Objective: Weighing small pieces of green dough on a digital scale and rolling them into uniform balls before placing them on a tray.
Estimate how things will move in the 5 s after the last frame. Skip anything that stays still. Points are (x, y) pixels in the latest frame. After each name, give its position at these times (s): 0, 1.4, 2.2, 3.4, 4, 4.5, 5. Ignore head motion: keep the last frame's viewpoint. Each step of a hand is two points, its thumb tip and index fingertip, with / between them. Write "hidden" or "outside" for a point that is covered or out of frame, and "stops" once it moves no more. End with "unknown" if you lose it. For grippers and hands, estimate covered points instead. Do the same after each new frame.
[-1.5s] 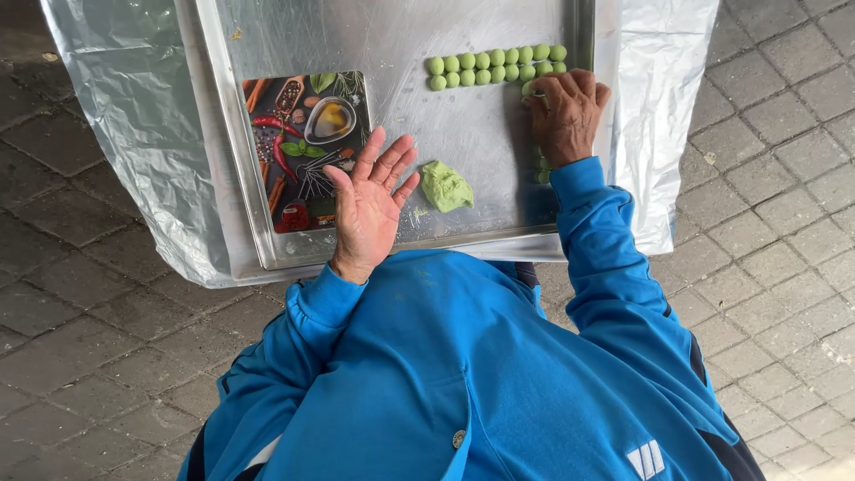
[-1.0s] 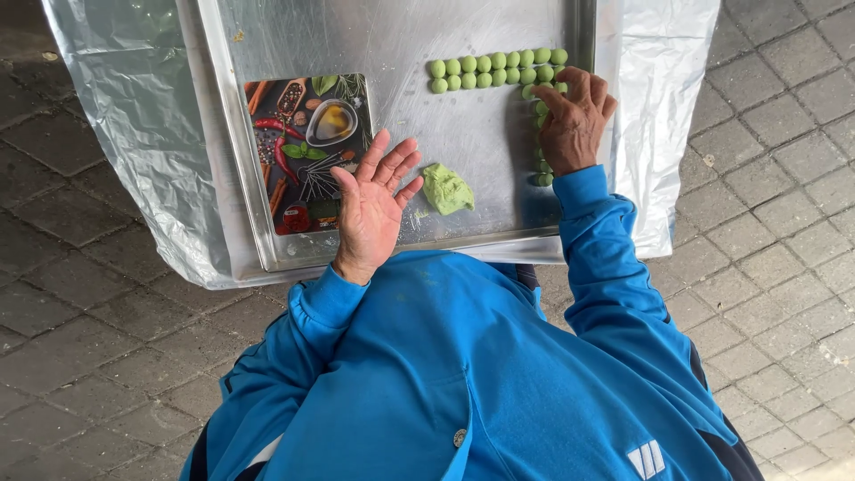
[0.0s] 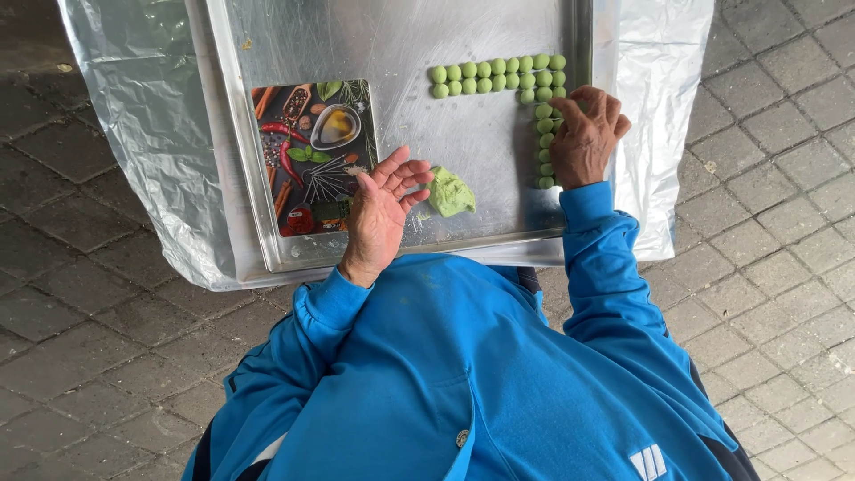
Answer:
large lump of green dough: (450, 194) (443, 192) (436, 207) (429, 211) stops
small piece of green dough: hidden hidden hidden (335, 150) (312, 159) stops
left hand: (359, 178)/(407, 150) (450, 200)/(452, 173) (435, 210)/(447, 189) (337, 147)/(335, 144) (247, 174)/(236, 133) (269, 170)/(261, 130) (276, 170)/(268, 134)
right hand: (575, 118)/(551, 104) (463, 187)/(460, 181) (470, 180)/(462, 173) (456, 173)/(453, 173) (452, 201)/(453, 194) (460, 195)/(458, 192) (443, 212)/(447, 202)

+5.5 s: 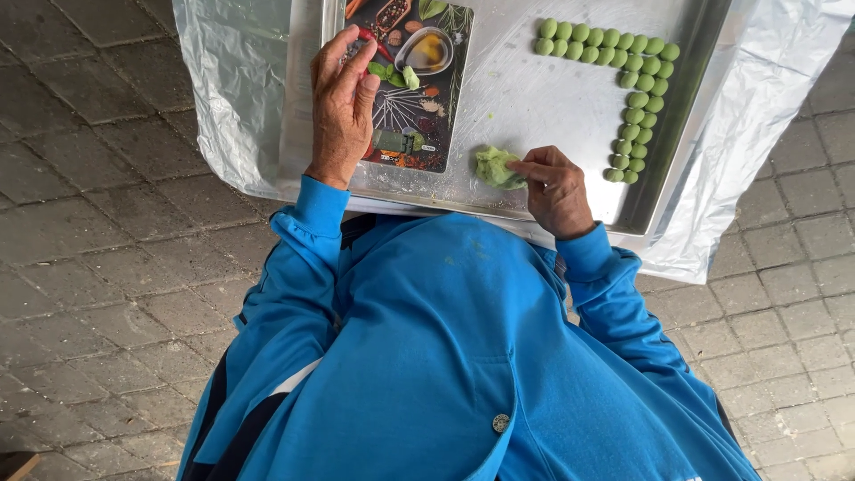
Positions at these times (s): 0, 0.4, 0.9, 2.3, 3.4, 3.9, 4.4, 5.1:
left hand: (373, 79)/(376, 45) (476, 156)/(482, 124) (488, 168)/(496, 165) (306, 68)/(298, 19) (287, 63)/(293, 21) (293, 62)/(305, 24) (496, 183)/(503, 163) (408, 73)/(410, 69)
right hand: (531, 171)/(511, 167) (551, 152)/(557, 138) (493, 167)/(500, 159) (533, 167)/(534, 167) (558, 164)/(553, 159) (520, 175)/(519, 175) (504, 169)/(500, 164) (510, 148)/(509, 147)

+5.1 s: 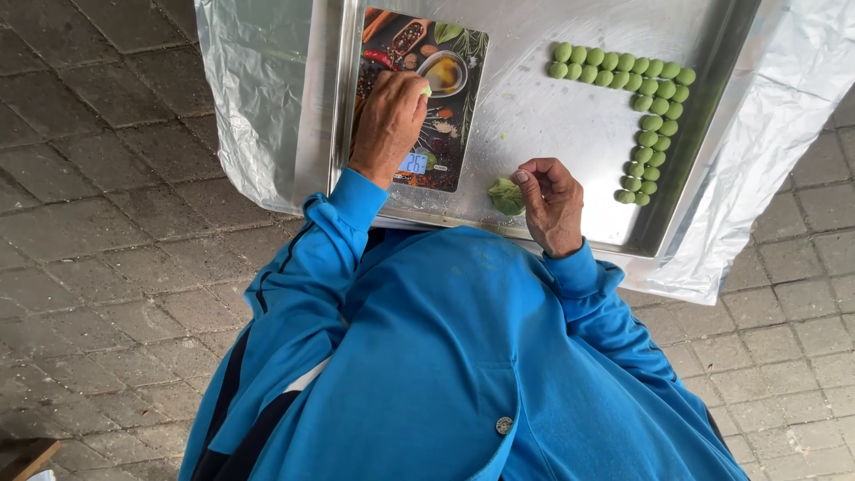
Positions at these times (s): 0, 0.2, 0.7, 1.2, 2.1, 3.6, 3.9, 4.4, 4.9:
small piece of green dough: (425, 91) (429, 90) (429, 83) (429, 83) (429, 83) (522, 161) (502, 154) (508, 179) (523, 181)
left hand: (422, 95)/(424, 91) (426, 93)/(428, 89) (345, 94)/(341, 47) (341, 91)/(344, 48) (372, 87)/(370, 57) (521, 168)/(530, 142) (497, 148)/(504, 146) (500, 161)/(509, 188) (520, 193)/(540, 161)
right hand: (521, 173)/(520, 171) (527, 175)/(526, 173) (532, 185)/(537, 186) (540, 181)/(545, 180) (547, 178)/(550, 180) (533, 156)/(527, 158) (508, 155)/(500, 152) (516, 194)/(513, 182) (538, 166)/(512, 184)

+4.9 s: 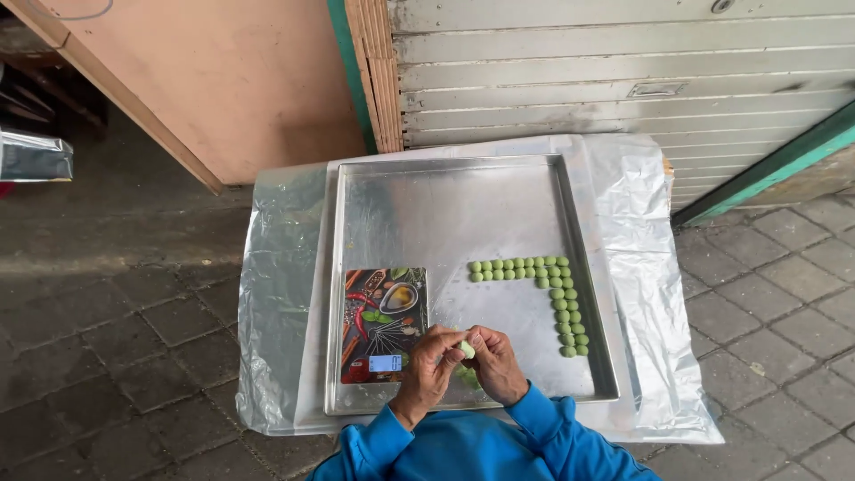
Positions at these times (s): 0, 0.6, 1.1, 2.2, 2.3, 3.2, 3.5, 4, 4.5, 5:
small piece of green dough: (466, 349) (462, 350) (467, 355) (446, 354) (450, 355) (465, 349) (474, 339) (464, 341) (454, 349) (456, 351)
left hand: (460, 354)/(472, 331) (455, 340)/(452, 365) (455, 353)/(465, 365) (438, 362)/(449, 369) (441, 359)/(449, 369) (463, 350)/(464, 355) (467, 342)/(467, 354) (465, 340)/(462, 350) (445, 334)/(440, 358) (445, 338)/(452, 359)
right hand: (472, 334)/(462, 354) (464, 364)/(454, 339) (474, 361)/(457, 348) (448, 364)/(449, 359) (457, 360)/(446, 351) (467, 345)/(465, 362) (476, 337)/(468, 343) (465, 342)/(463, 341) (450, 352)/(444, 340) (449, 356)/(443, 343)

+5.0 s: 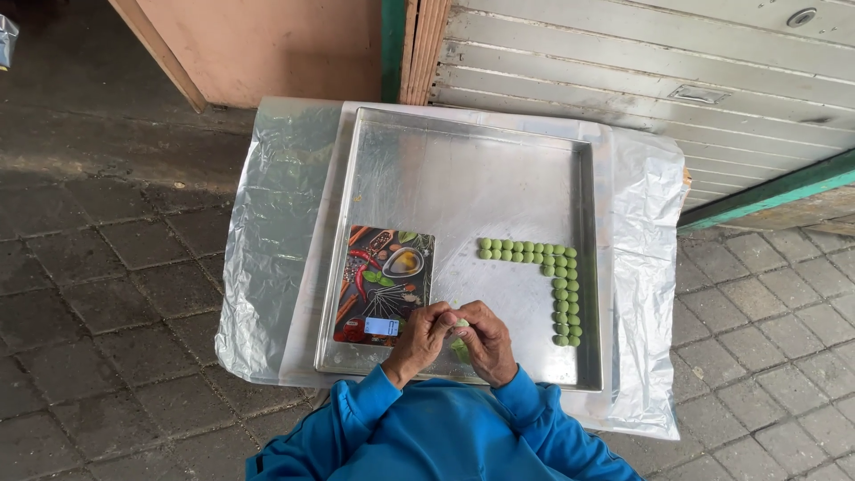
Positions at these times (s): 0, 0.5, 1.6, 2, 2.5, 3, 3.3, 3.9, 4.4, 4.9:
left hand: (450, 309)/(452, 330) (470, 331)/(458, 305) (472, 332)/(473, 314) (449, 311)/(455, 323) (454, 325)/(453, 343) (451, 326)/(454, 322) (458, 318)/(457, 341) (465, 326)/(461, 349) (457, 316)/(460, 336) (460, 324)/(458, 343)
right hand: (455, 328)/(449, 314) (478, 313)/(465, 334) (476, 319)/(471, 317) (450, 333)/(455, 320) (465, 328)/(459, 326) (453, 325)/(446, 334) (457, 341)/(458, 318) (470, 335)/(468, 321) (458, 341)/(467, 315) (464, 325)/(463, 328)

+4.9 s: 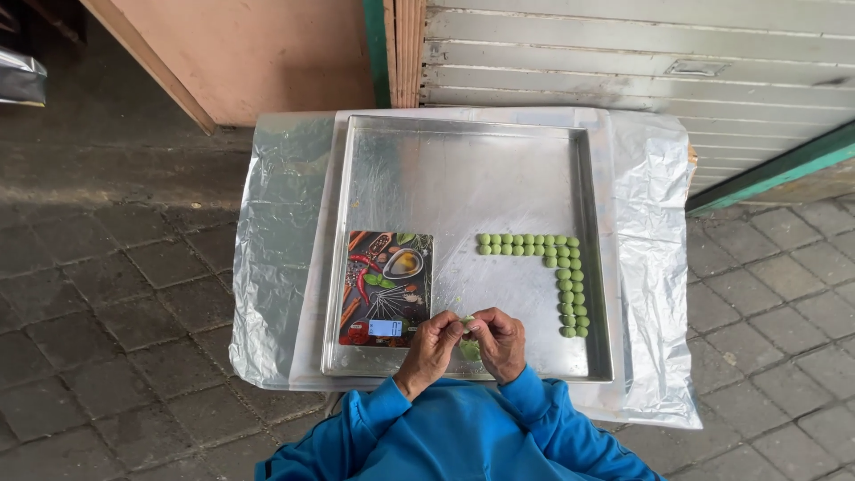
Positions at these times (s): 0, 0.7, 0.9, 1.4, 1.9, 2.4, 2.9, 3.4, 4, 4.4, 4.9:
left hand: (461, 320)/(462, 339) (452, 316)/(458, 333) (453, 317)/(458, 332) (458, 310)/(463, 320) (463, 315)/(466, 332) (469, 324)/(474, 321) (465, 316)/(471, 321) (457, 321)/(463, 319) (454, 324)/(455, 338) (456, 327)/(453, 311) (466, 323)/(469, 343)
right hand: (466, 321)/(466, 324) (450, 327)/(450, 321) (463, 320)/(460, 322) (453, 331)/(462, 323) (470, 323)/(457, 320) (490, 316)/(464, 336) (472, 317)/(466, 323) (469, 318)/(472, 306) (464, 318)/(456, 325) (459, 325)/(455, 338) (469, 323)/(460, 323)

